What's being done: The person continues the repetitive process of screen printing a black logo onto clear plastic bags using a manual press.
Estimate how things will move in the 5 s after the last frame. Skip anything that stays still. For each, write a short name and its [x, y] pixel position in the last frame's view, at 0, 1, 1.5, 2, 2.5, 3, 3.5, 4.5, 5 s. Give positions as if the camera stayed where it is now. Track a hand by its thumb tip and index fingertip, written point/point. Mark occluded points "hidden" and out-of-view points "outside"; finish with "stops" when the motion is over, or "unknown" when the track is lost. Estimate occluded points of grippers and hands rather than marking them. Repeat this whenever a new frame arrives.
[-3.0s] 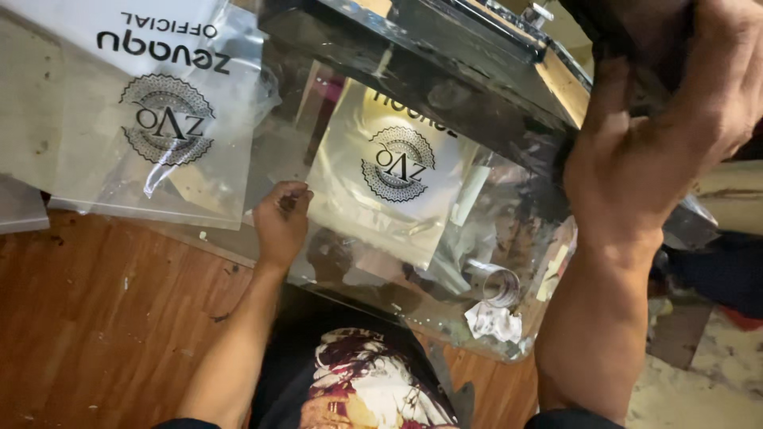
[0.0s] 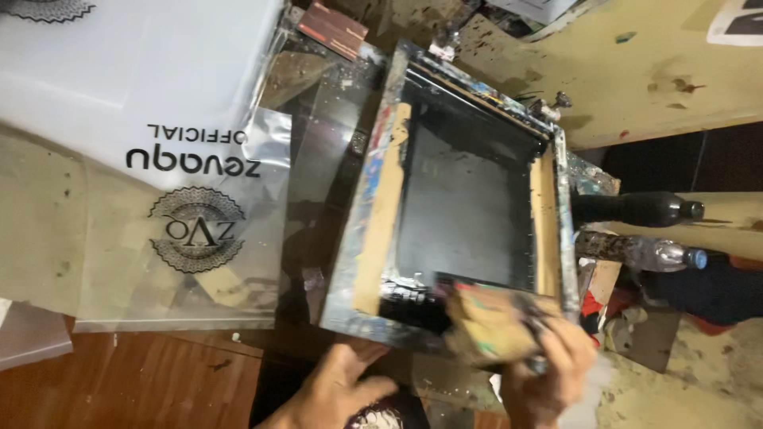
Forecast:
paint-stained screen printing frame: [459, 197] [441, 212] [441, 209] [441, 215] [442, 218] [460, 226] [518, 211] hidden hidden
wooden squeegee: [501, 322] [456, 249] [439, 298] [442, 271] [486, 145] [488, 312] [685, 227] hidden hidden
clear plastic bag with black logo: hidden hidden hidden hidden hidden hidden [416, 265] [430, 247] [183, 246]
left hand: [392, 388]/[385, 350] [343, 337]/[337, 323] [350, 328]/[339, 320] [355, 335]/[345, 336] [355, 337]/[353, 349] [397, 396]/[389, 352] [357, 317]/[341, 284] [347, 307]/[366, 315] outside/[21, 234]
right hand: [528, 340]/[546, 330] [459, 265]/[454, 242] [444, 316]/[439, 285] [439, 292]/[438, 262] [472, 168]/[477, 129] [530, 333]/[544, 300] [707, 273]/[685, 287] unknown

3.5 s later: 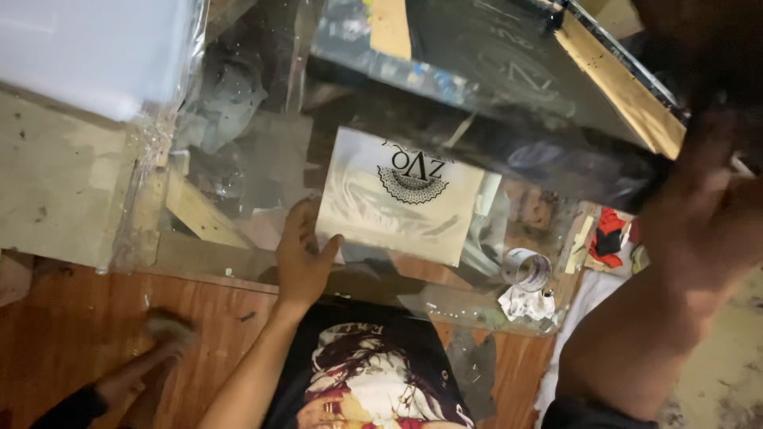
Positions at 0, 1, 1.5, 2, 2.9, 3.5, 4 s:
paint-stained screen printing frame: [501, 83] hidden hidden [424, 110] [428, 125] [438, 139] [436, 135]
wooden squeegee: [709, 60] hidden hidden [581, 145] [473, 34] [439, 224] [436, 210]
clear plastic bag with black logo: [405, 185] [416, 159] [154, 177] [107, 163] [107, 163] [107, 163] hidden
left hand: [339, 237]/[319, 203] [322, 220]/[346, 231] outside [35, 225]/outside [345, 284]/[332, 291] [344, 274]/[335, 265] [341, 263]/[342, 264]

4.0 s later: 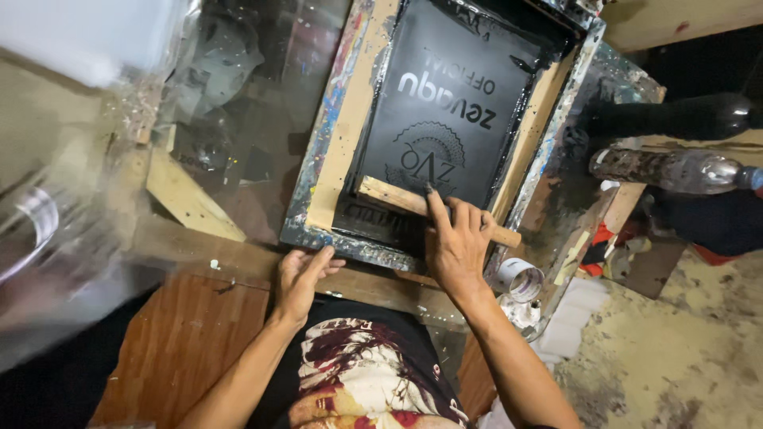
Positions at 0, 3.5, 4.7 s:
wooden squeegee: [438, 212] hidden [505, 41]
clear plastic bag with black logo: hidden [51, 82] [69, 104]
left hand: [332, 257]/[332, 255] outside [337, 274]/[326, 257]

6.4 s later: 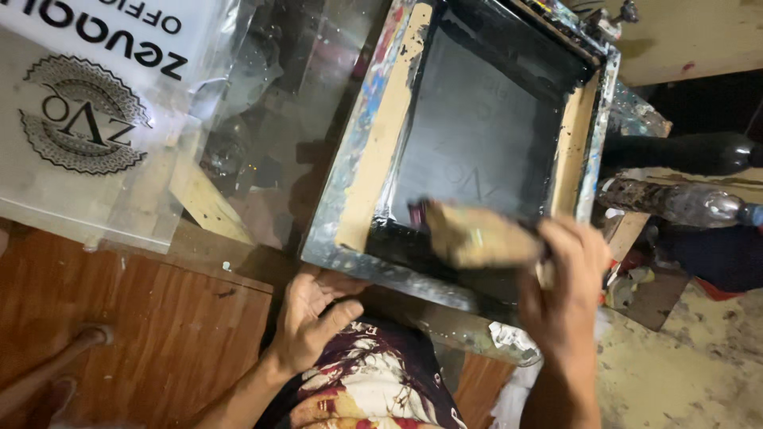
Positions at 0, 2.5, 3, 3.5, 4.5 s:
paint-stained screen printing frame: [471, 149] hidden hidden [525, 118] [447, 138]
wooden squeegee: [489, 238] hidden hidden hidden [501, 51]
left hand: [361, 316]/[349, 299] outside outside outside [346, 275]/[341, 264]

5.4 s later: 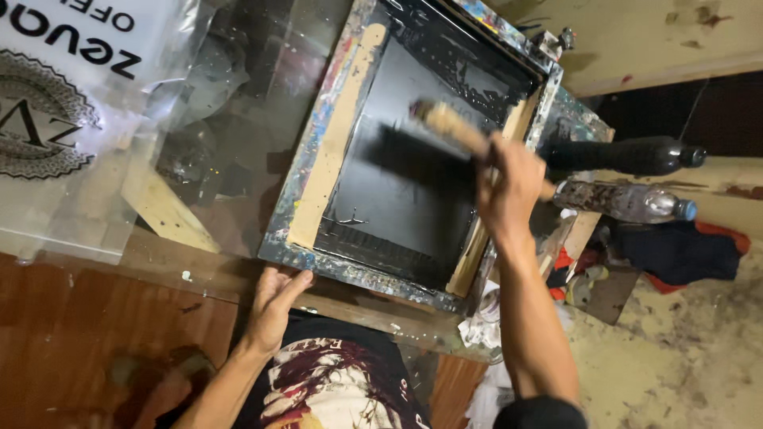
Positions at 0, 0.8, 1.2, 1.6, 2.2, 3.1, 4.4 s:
wooden squeegee: [483, 145] [458, 147] [415, 210] [406, 268] [417, 234] [458, 93] [465, 77]
left hand: [307, 281]/[291, 290] [306, 286]/[298, 265] [304, 284]/[294, 263] [308, 279]/[300, 260] [310, 272]/[302, 246] [305, 276]/[303, 256] [294, 273]/[273, 304]
right hand: [485, 168]/[492, 146] [457, 177]/[462, 142] [420, 240]/[424, 205] [410, 286]/[404, 258] [426, 261]/[426, 221] [447, 127]/[462, 76] [449, 113]/[469, 55]

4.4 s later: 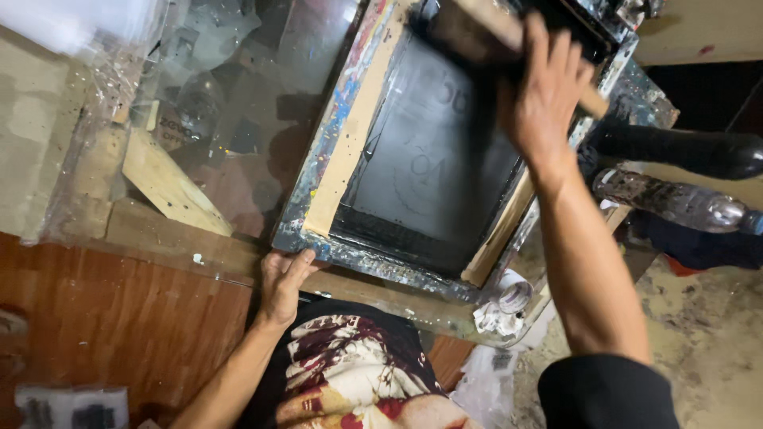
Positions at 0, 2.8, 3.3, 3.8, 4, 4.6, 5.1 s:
paint-stained screen printing frame: [453, 137] hidden hidden [529, 136] [470, 158] [450, 122] [455, 132]
wooden squeegee: [525, 48] hidden hidden [592, 288] [493, 283] [540, 38] [455, 215]
clear plastic bag with black logo: hidden [79, 26] outside outside outside outside hidden
left hand: [311, 260]/[290, 292] outside outside [319, 333]/[306, 257] [361, 342]/[362, 292] [333, 277]/[322, 283] [331, 266]/[320, 252]

